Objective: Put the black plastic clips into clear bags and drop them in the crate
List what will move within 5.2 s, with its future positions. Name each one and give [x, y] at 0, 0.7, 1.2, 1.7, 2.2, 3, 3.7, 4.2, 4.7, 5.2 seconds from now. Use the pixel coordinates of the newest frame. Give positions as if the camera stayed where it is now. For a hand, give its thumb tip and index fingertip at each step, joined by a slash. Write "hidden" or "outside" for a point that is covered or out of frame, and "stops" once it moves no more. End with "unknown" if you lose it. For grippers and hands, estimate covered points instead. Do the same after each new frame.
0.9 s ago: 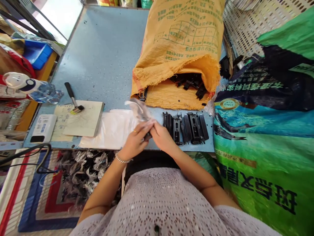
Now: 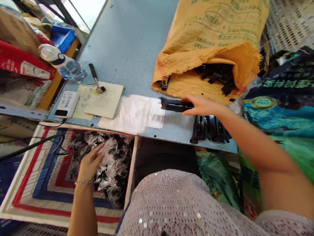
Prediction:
black plastic clip: [176, 105] [167, 104] [164, 111] [102, 162] hidden hidden hidden hidden hidden hidden
clear plastic bag: hidden [151, 114] [159, 109] [101, 169] hidden hidden hidden hidden hidden hidden
black plastic clip: [197, 128] [197, 128] [197, 128] [200, 125] [175, 120] [138, 104] [129, 121] [92, 165] hidden hidden
clear plastic bag: hidden hidden hidden hidden hidden [127, 116] [128, 118] [91, 168] hidden hidden
black plastic clip: hidden hidden hidden hidden hidden [198, 121] [198, 121] [205, 122] [187, 115] [133, 105]
right hand: [182, 115]/[177, 108] [169, 122]/[167, 112] [161, 123]/[159, 113] [204, 126]/[199, 120] [185, 119]/[181, 112] [141, 117]/[137, 121] [138, 126]/[141, 134] [197, 121]/[190, 119] [194, 120]/[193, 112] [143, 111]/[141, 114]

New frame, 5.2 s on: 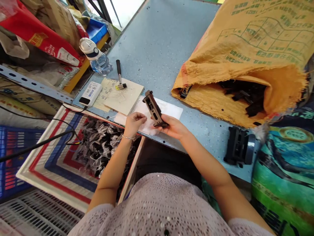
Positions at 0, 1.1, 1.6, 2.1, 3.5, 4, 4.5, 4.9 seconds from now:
black plastic clip: [154, 109] [149, 120] [114, 160] hidden hidden hidden hidden hidden
clear plastic bag: [146, 123] [147, 116] [115, 155] hidden hidden hidden hidden hidden
black plastic clip: [235, 146] [235, 146] [235, 146] [228, 147] [151, 120] [138, 136] [92, 164] hidden
clear plastic bag: hidden hidden hidden hidden [145, 113] [134, 128] [91, 167] hidden
black plastic clip: [249, 149] [249, 149] [249, 149] [249, 149] [249, 149] [249, 149] [248, 151] [202, 136]
left hand: [145, 117]/[143, 118] [149, 140]/[159, 132] [109, 158]/[110, 149] unknown
right hand: [160, 116]/[156, 118] [157, 128]/[156, 122] [169, 151]/[157, 145] [231, 137]/[223, 132] [153, 117]/[151, 114] [137, 151]/[131, 144] [252, 137]/[237, 131] [213, 140]/[209, 133]

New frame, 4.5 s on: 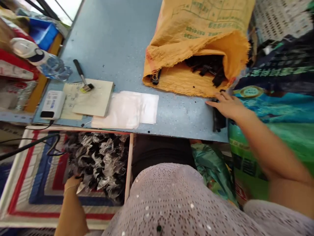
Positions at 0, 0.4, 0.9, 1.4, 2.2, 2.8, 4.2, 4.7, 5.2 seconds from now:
black plastic clip: [218, 117] [179, 116] [124, 88] [125, 111] [87, 170] [92, 174] hidden hidden hidden
clear plastic bag: hidden hidden [127, 113] [117, 114] [109, 158] [102, 170] hidden hidden hidden
orange woven sack: [200, 38] [200, 38] [200, 38] [200, 38] [200, 38] [200, 38] hidden hidden outside
left hand: [90, 168]/[82, 174] [111, 130]/[111, 131] [124, 111]/[120, 111] [109, 115]/[110, 103] [112, 165]/[111, 150] [102, 166]/[99, 165] unknown
right hand: [219, 104]/[208, 103] [190, 116]/[186, 111] [136, 98]/[134, 103] [138, 122]/[137, 116] [131, 145]/[124, 145] [146, 123]/[145, 121] unknown

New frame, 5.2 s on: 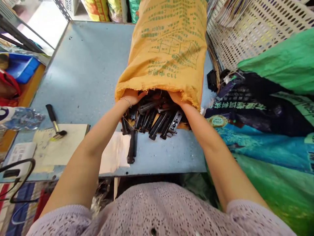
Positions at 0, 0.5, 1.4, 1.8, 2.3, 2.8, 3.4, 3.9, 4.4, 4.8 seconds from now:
orange woven sack: [167, 52] [152, 105] stops
black plastic clip: [132, 146] [136, 147] [156, 170] [155, 158] [152, 182] stops
black plastic clip: hidden hidden hidden [167, 125] [160, 130] [155, 126] [134, 155] [149, 157] [152, 158] [155, 158]
black plastic clip: hidden hidden hidden hidden hidden hidden [152, 128] [153, 120] [136, 152] [139, 164]
left hand: [145, 92]/[142, 83] [138, 150]/[132, 134] [158, 161]/[163, 156] [161, 159]/[152, 141] [152, 142]/[153, 134] [160, 133]/[154, 122] [135, 147]/[141, 146] [148, 156]/[144, 148] [140, 147]/[142, 138] [141, 152]/[143, 151]
right hand: [165, 90]/[165, 86] [156, 137]/[156, 128] [172, 154]/[170, 154] [165, 141]/[165, 143] [165, 140]/[164, 140] [157, 148]/[156, 144] [141, 151]/[148, 148] [152, 123]/[160, 112] [146, 157]/[146, 145] [142, 148]/[147, 143]

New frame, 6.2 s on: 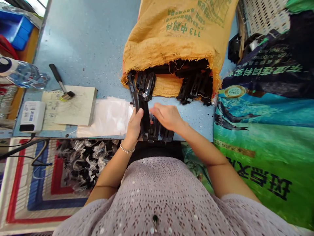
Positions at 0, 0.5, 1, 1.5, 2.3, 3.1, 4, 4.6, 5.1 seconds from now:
black plastic clip: [168, 133] [179, 125] [179, 129] [179, 129] [184, 122] [182, 124] stops
black plastic clip: [143, 117] [150, 121] [154, 123] [155, 122] [157, 122] stops
black plastic clip: [150, 86] [150, 86] [148, 85] [140, 92] [148, 125] [131, 130] [98, 128] [83, 134] [77, 177]
clear plastic bag: hidden hidden hidden hidden hidden [120, 120] [102, 119] [89, 126] [80, 178]
left hand: [142, 107]/[146, 107] [151, 119]/[145, 113] [153, 123]/[148, 115] [151, 102]/[151, 97] [146, 117]/[150, 120] [121, 123]/[125, 123] [97, 127]/[96, 113] [100, 159]/[101, 147] [84, 170]/[82, 173]
right hand: [146, 111]/[152, 114] [179, 120]/[181, 116] [146, 80]/[154, 80] [157, 97]/[153, 87] [176, 126]/[176, 117] [150, 126]/[148, 121] [117, 130]/[116, 138] [107, 152]/[105, 153] [155, 131]/[156, 120]

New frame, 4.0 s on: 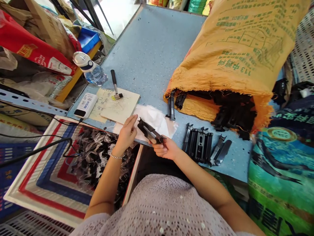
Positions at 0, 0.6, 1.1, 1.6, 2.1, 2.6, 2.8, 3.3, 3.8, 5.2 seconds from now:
black plastic clip: [200, 144] [200, 144] [200, 144] [200, 144] [200, 144] [200, 144] [200, 144] [200, 144] [196, 149] [151, 137]
black plastic clip: [188, 138] [188, 138] [188, 139] [187, 141] [182, 137] [150, 138] [151, 128] [104, 162] hidden hidden
black plastic clip: [150, 132] [140, 133] [97, 168] hidden hidden hidden hidden hidden hidden hidden
clear plastic bag: [142, 123] [139, 128] [98, 170] hidden hidden hidden hidden hidden hidden hidden
clear plastic bag: hidden hidden hidden [151, 126] [149, 126] [145, 125] [149, 124] [98, 154] hidden hidden
left hand: [137, 129]/[140, 116] [140, 161]/[147, 150] [103, 164]/[101, 166] [152, 129]/[152, 131] [144, 130]/[147, 124] [139, 133]/[143, 123] [152, 149]/[161, 139] [114, 165]/[115, 159] [119, 142]/[117, 147] [136, 136]/[140, 123]
right hand: [156, 138]/[152, 144] [148, 156]/[143, 156] [186, 149]/[189, 138] [185, 149]/[184, 140] [189, 143]/[189, 134] [153, 141]/[151, 138] [157, 136]/[157, 128] [175, 152]/[172, 150] [200, 142]/[190, 141] [154, 140]/[152, 140]

